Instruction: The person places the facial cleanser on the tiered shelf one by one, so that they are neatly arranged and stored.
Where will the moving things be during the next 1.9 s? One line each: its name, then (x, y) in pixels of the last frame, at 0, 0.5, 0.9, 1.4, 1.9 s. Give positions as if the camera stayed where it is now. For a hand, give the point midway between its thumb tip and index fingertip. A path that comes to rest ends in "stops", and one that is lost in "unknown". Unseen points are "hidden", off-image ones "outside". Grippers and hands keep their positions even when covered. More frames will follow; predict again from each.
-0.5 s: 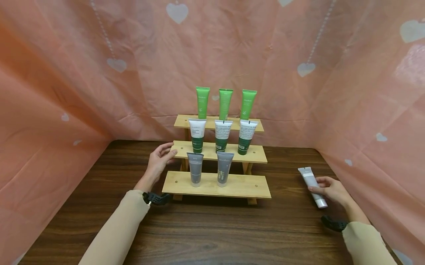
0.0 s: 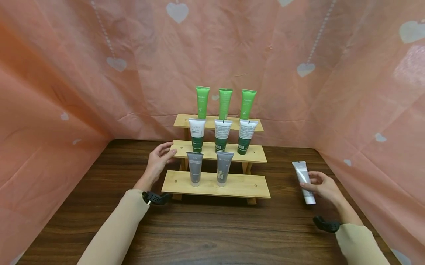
gray facial cleanser tube: (304, 183) (293, 174) (282, 169) (267, 166) (255, 170)
right hand: (307, 178) (296, 171) (286, 167) (273, 163) (261, 166)

